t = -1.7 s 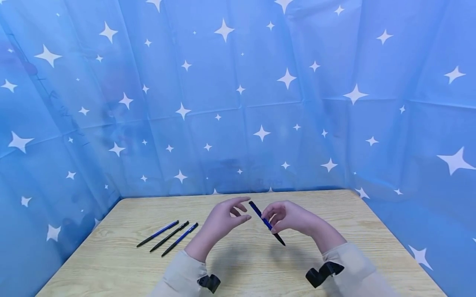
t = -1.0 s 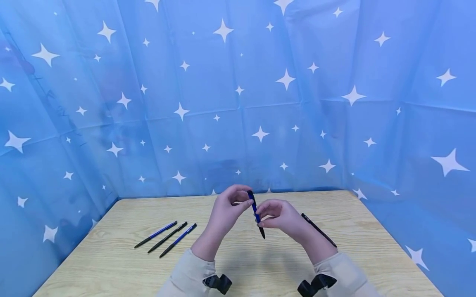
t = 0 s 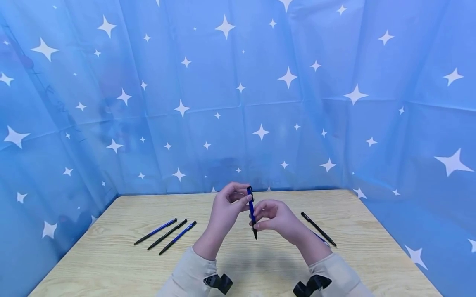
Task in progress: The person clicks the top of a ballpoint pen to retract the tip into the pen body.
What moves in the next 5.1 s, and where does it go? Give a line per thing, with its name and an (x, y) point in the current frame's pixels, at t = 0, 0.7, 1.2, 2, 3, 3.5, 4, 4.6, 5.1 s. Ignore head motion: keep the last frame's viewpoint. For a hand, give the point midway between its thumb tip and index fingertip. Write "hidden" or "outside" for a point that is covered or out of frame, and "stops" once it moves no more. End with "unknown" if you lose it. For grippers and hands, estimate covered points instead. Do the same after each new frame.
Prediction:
slim blue pen with black grip: (252, 212) (253, 214) (267, 214) (284, 229) (287, 237) stops
blue and clear pen with silver tip: (318, 237) (318, 237) (318, 237) (318, 237) (318, 237) (318, 237) (307, 233) (300, 229) (288, 224)
left hand: (257, 191) (254, 193) (246, 210) (236, 240) (246, 246) (260, 247) (265, 248) (267, 239) (261, 219)
right hand: (261, 222) (261, 225) (273, 220) (290, 233) (302, 229) (313, 232) (310, 238) (305, 233) (291, 226)

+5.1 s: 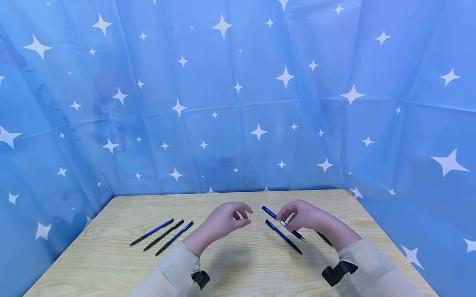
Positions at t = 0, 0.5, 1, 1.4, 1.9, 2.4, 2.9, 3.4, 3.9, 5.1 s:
blue and clear pen with silver tip: (284, 224) (272, 214) (261, 210) (256, 210) (249, 207) (248, 208) (250, 210) (250, 211) (262, 215) (295, 230)
left hand: (258, 219) (254, 197) (255, 191) (255, 189) (253, 183) (251, 184) (252, 189) (250, 188) (246, 197) (232, 237)
right hand: (288, 226) (278, 215) (269, 213) (263, 213) (257, 215) (257, 217) (259, 219) (261, 221) (273, 222) (303, 236)

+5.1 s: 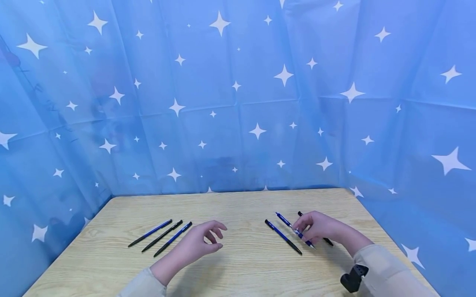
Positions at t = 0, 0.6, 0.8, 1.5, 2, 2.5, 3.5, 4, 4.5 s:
black ballpoint pen: (315, 229) (315, 229) (315, 229) (315, 229) (316, 230) (317, 230) (285, 218) (267, 217) (255, 219)
left hand: (231, 238) (229, 246) (232, 246) (253, 242) (258, 240) (260, 239) (265, 217) (262, 201) (258, 194)
right hand: (303, 236) (303, 239) (304, 237) (319, 233) (324, 237) (324, 238) (296, 225) (280, 228) (266, 227)

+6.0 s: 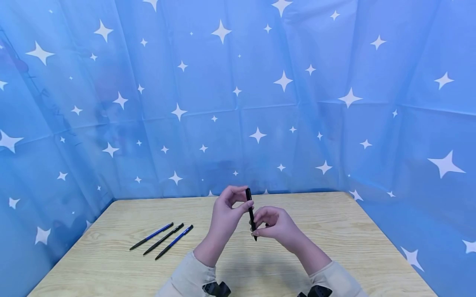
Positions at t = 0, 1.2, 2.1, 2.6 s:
black ballpoint pen: (252, 214) (267, 212) (298, 224) (307, 228)
left hand: (257, 195) (245, 208) (225, 233) (217, 237)
right hand: (260, 228) (279, 222) (312, 230) (319, 235)

